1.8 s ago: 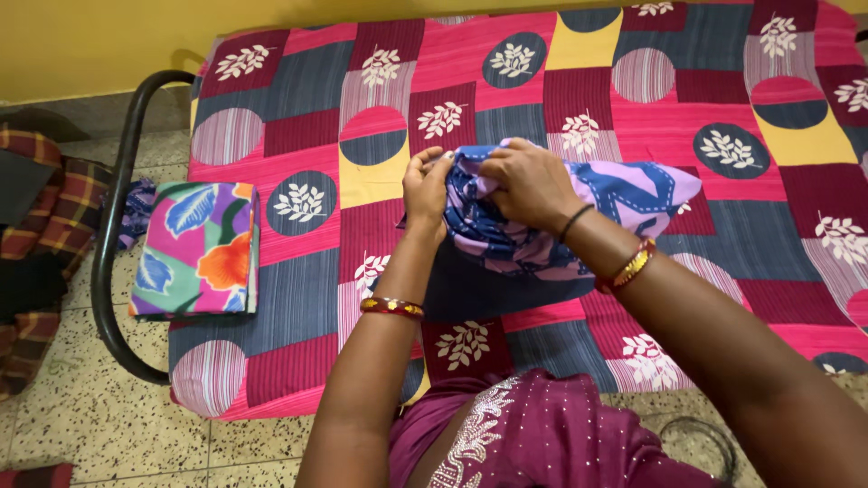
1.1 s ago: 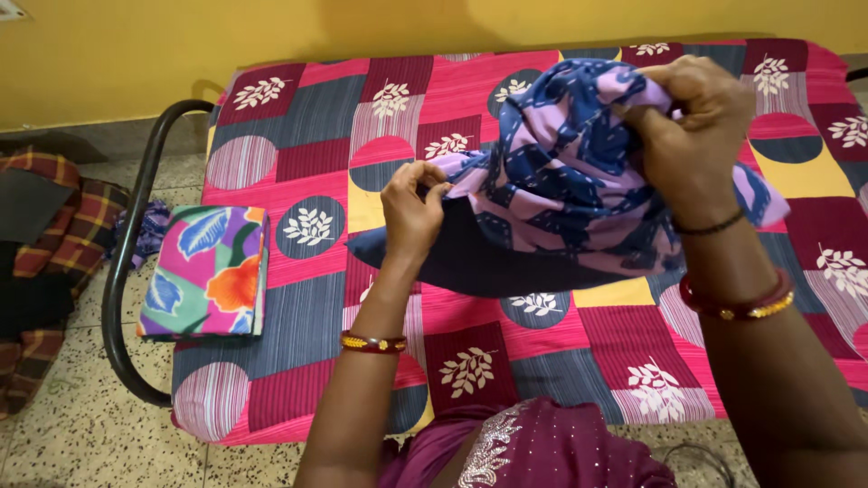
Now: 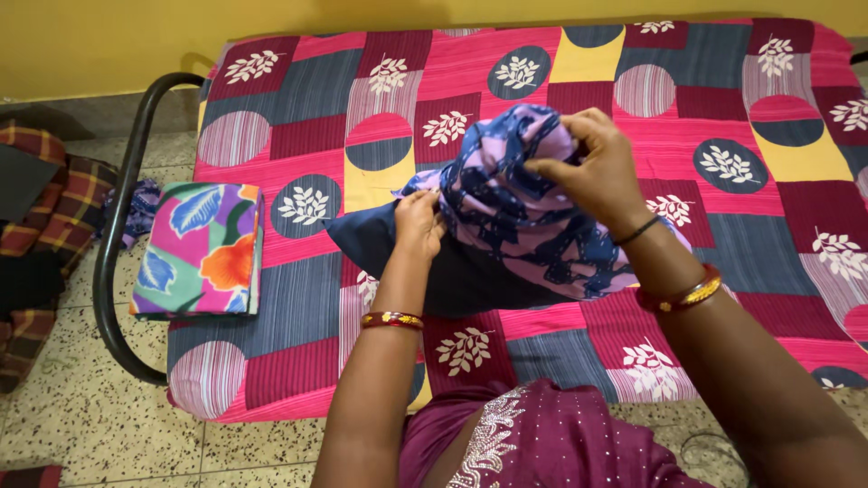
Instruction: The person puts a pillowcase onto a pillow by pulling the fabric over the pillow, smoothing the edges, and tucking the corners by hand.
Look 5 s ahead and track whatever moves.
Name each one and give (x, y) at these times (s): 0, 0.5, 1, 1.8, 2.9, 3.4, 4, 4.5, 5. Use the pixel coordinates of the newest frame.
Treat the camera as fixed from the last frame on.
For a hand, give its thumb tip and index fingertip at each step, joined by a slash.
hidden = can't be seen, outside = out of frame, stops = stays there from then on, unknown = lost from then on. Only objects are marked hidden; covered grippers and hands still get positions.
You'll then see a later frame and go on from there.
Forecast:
purple and blue patterned pillowcase: (532, 206) (527, 226) (513, 242) (513, 242) (506, 237) (510, 227) (459, 217) (465, 185) (524, 141)
dark navy pillow: (458, 271) (456, 274) (441, 286) (426, 293) (419, 286) (400, 267) (409, 275) (427, 271) (476, 275)
left hand: (435, 191)/(433, 190) (434, 183)/(435, 189) (414, 179)/(402, 190) (383, 216)/(365, 222) (397, 214)/(399, 206) (490, 201)/(455, 148) (437, 176)/(366, 133) (466, 90)/(405, 35) (519, 145)/(500, 98)
right hand: (528, 166)/(544, 131) (493, 188)/(521, 161) (499, 169)/(547, 168) (554, 175)/(586, 169) (546, 170)/(573, 170) (524, 152)/(549, 157) (528, 202)/(524, 161) (521, 262)/(532, 217) (531, 212)/(560, 164)

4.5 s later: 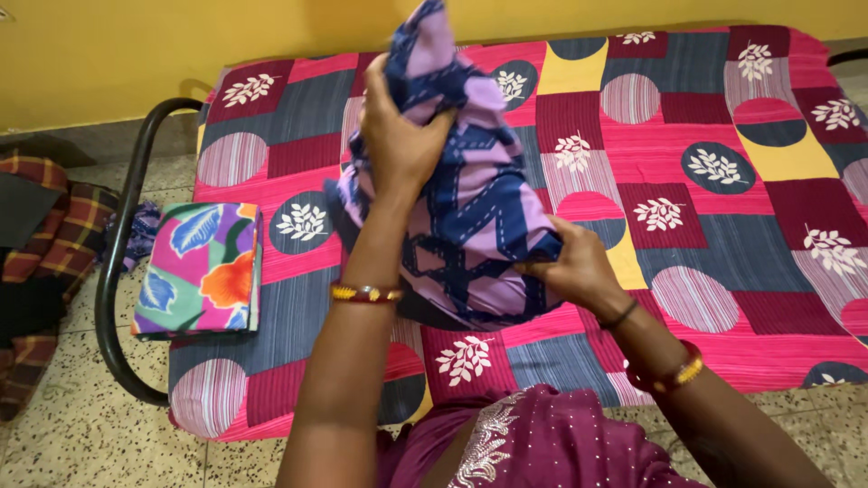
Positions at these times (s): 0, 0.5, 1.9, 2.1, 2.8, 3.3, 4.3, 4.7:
purple and blue patterned pillowcase: (458, 197) (515, 151) (480, 143) (484, 128) (491, 137) (470, 130) (460, 126) (464, 132)
dark navy pillow: (423, 282) (472, 285) (462, 272) (461, 273) (462, 273) (464, 277) (453, 260) (463, 267)
left hand: (456, 104)/(395, 54) (509, 156)/(489, 112) (509, 251)/(479, 209) (499, 240)/(473, 206) (509, 248)/(487, 221) (490, 231)/(467, 208) (458, 214)/(457, 207) (448, 211)/(415, 206)
right hand: (517, 270)/(526, 225) (524, 221)/(551, 173) (523, 115)/(524, 75) (440, 214)/(416, 193) (560, 151)/(546, 149) (481, 184)/(470, 170) (476, 226)/(489, 222) (475, 206)/(503, 148)

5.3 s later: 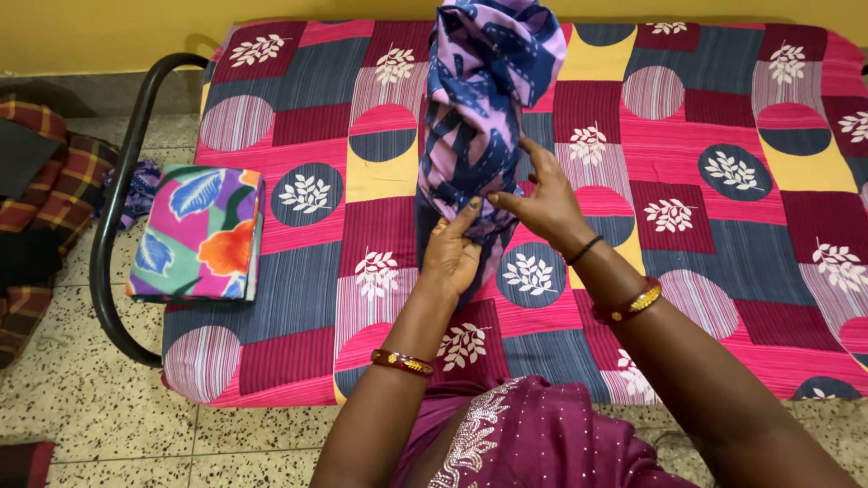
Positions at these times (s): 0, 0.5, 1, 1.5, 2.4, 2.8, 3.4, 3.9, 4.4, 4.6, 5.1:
purple and blue patterned pillowcase: (481, 108) (478, 112) (478, 113) (476, 119) (480, 121) (482, 117) (490, 118) (498, 120) (515, 113) (498, 119) (486, 121)
dark navy pillow: (461, 241) (462, 243) (459, 246) (450, 252) (444, 249) (444, 245) (449, 242) (448, 246) (454, 237) (450, 243) (442, 246)
left hand: (474, 203)/(471, 191) (476, 211)/(475, 197) (456, 201)/(459, 186) (471, 213)/(469, 192) (489, 211)/(481, 189) (484, 215)/(480, 197) (495, 202)/(486, 183) (499, 227)/(492, 202) (497, 219)/(507, 207) (490, 196)/(494, 186) (476, 201)/(478, 196)
right hand: (489, 201)/(521, 137) (499, 184)/(512, 126) (502, 206)/(479, 150) (499, 210)/(492, 174) (482, 188)/(499, 165) (500, 197)/(504, 185) (521, 140)/(538, 149) (531, 145)/(564, 93) (474, 255)/(453, 247) (526, 212)/(516, 210) (511, 191)/(509, 196)

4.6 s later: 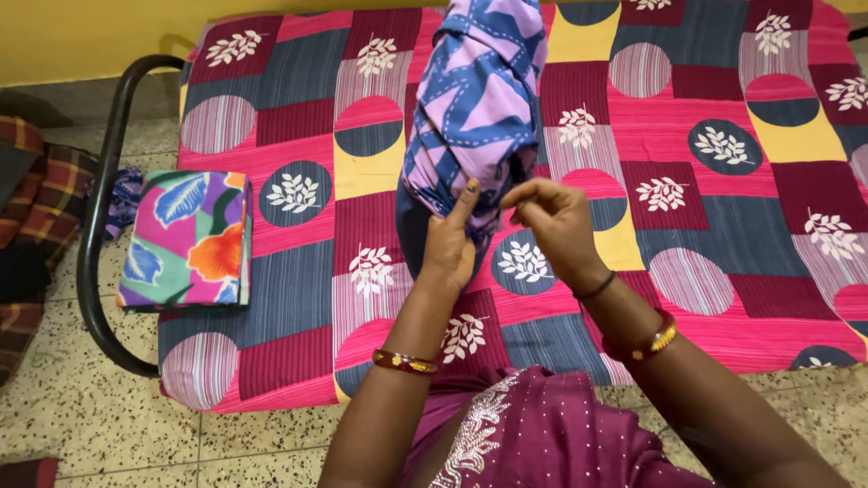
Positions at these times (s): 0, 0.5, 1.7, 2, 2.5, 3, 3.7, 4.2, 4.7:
purple and blue patterned pillowcase: (477, 106) (466, 108) (466, 111) (473, 111) (473, 114) (479, 113) (482, 106) (492, 103) (509, 94)
left hand: (475, 185)/(478, 175) (461, 192)/(463, 186) (446, 189)/(461, 209) (430, 185)/(457, 198) (464, 202)/(456, 196) (457, 214)/(453, 195) (490, 209)/(470, 183) (507, 206)/(476, 174) (524, 206)/(504, 178)
right hand: (511, 200)/(500, 199) (495, 179)/(493, 184) (503, 182)/(500, 193) (490, 187)/(490, 194) (506, 192)/(510, 197) (510, 196)/(514, 197) (509, 191)/(508, 186) (532, 167)/(539, 170) (473, 187)/(455, 171)

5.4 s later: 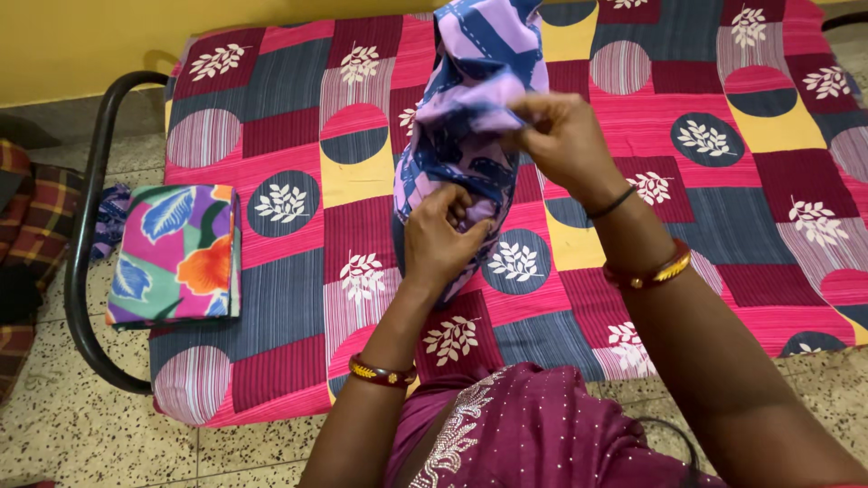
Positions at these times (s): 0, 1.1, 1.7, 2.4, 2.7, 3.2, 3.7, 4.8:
dark navy pillow: (439, 244) (436, 254) (437, 255) (440, 263) stops
left hand: (487, 222)/(466, 208) (472, 187)/(470, 191) (450, 202)/(455, 202) (442, 191)/(442, 206) (442, 200)/(435, 207) (451, 210)/(446, 215) (431, 184)/(434, 203) (441, 179)/(441, 182)
right hand: (500, 147)/(491, 119) (476, 201)/(481, 212) (484, 197)/(483, 204) (473, 203)/(478, 211) (479, 201)/(482, 207) (462, 187)/(480, 168) (489, 164)/(484, 164) (485, 175)/(481, 192)

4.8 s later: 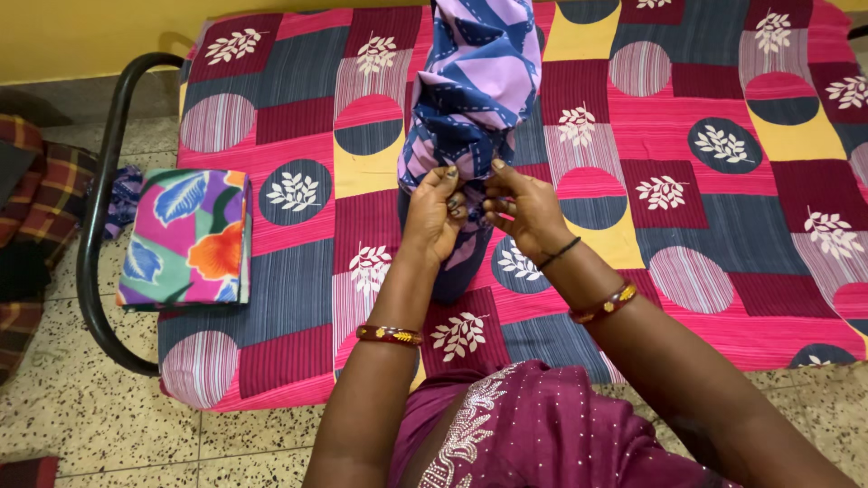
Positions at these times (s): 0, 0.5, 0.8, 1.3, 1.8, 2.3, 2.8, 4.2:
left hand: (453, 170)/(452, 173) (441, 184)/(443, 181) (428, 166)/(446, 170) (452, 178)/(439, 174) (475, 194)/(438, 159) (594, 411)/(610, 387) (615, 374)/(634, 359) (459, 188)/(457, 193)
right hand: (497, 166)/(493, 184) (486, 179)/(491, 192) (478, 186)/(483, 197) (479, 184)/(484, 198) (482, 187)/(483, 196) (489, 191)/(485, 195) (495, 188)/(494, 192) (506, 158)/(523, 134)

